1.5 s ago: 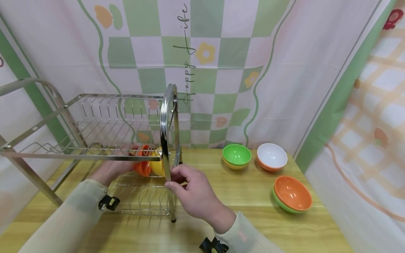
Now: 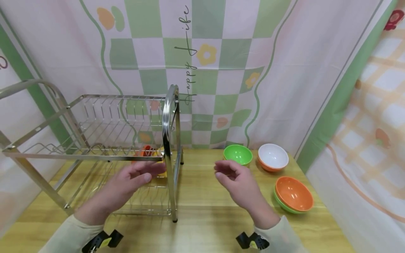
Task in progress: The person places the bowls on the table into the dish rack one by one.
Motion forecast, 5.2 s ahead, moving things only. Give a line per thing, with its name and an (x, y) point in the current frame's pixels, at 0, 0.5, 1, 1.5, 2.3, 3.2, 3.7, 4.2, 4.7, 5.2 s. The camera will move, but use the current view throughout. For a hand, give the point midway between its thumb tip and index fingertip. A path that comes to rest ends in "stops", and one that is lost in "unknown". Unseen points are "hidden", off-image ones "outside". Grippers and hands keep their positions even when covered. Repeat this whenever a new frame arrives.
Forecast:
orange plastic bowl: (294, 194) (294, 194) (294, 194) (294, 194) (294, 194) (294, 193) (294, 193) (294, 190) (294, 186) (282, 183)
left hand: (166, 169) (172, 171) (179, 178) (182, 181) stops
right hand: (224, 169) (263, 158) (307, 159) (324, 171) (313, 189) (314, 192) (315, 191) unknown

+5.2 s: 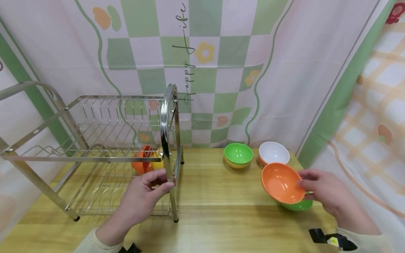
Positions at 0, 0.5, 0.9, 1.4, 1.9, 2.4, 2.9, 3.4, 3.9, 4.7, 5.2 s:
orange plastic bowl: (283, 183) (269, 189) (265, 192) (258, 197) (241, 205) (229, 211) (226, 213) (224, 214) (204, 232) (140, 217) (113, 186)
left hand: (183, 183) (183, 182) (178, 192) (207, 206) (213, 199) (216, 199) (216, 201) (214, 202) (198, 218) (141, 199) (112, 175)
right hand: (304, 180) (289, 184) (285, 185) (278, 187) (262, 193) (250, 197) (247, 198) (245, 201) (248, 195) (215, 185) (184, 177)

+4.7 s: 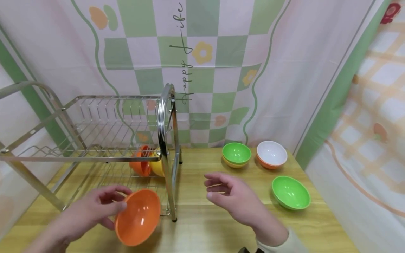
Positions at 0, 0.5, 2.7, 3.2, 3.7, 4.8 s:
orange plastic bowl: (138, 217) (111, 186) hidden (117, 163) (121, 162) hidden
left hand: (139, 199) (110, 175) unknown
right hand: (213, 185) (182, 177) (174, 181) stops

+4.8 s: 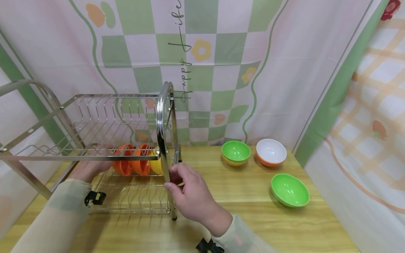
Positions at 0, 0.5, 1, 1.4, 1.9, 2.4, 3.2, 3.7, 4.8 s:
right hand: (174, 180) (174, 181) (199, 175) (229, 164) (263, 159) (300, 162) (328, 173) (317, 182) (304, 187)

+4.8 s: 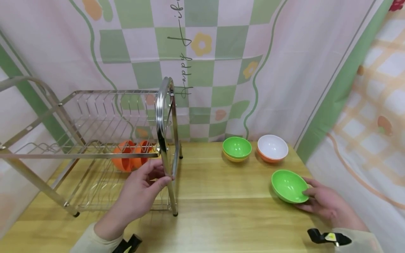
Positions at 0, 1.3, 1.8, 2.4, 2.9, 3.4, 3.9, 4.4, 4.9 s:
green plastic bowl: (290, 186) (284, 181) (275, 182) (257, 192) (238, 205) (224, 209) (221, 212) (215, 218) (176, 231)
left hand: (180, 174) (179, 177) (175, 178) (198, 203) (208, 193) (212, 193) (213, 196) (207, 201) (174, 214)
right hand: (306, 184) (302, 176) (293, 174) (275, 180) (255, 190) (244, 195) (241, 196) (240, 193) (233, 183)

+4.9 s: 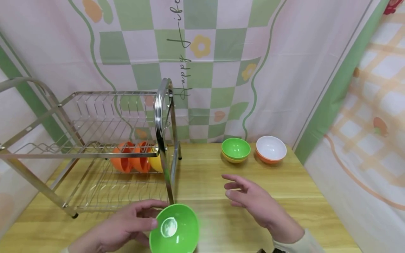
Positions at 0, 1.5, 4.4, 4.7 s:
green plastic bowl: (175, 231) (90, 174) hidden (105, 155)
left hand: (173, 214) (93, 164) unknown
right hand: (232, 183) (171, 176) stops

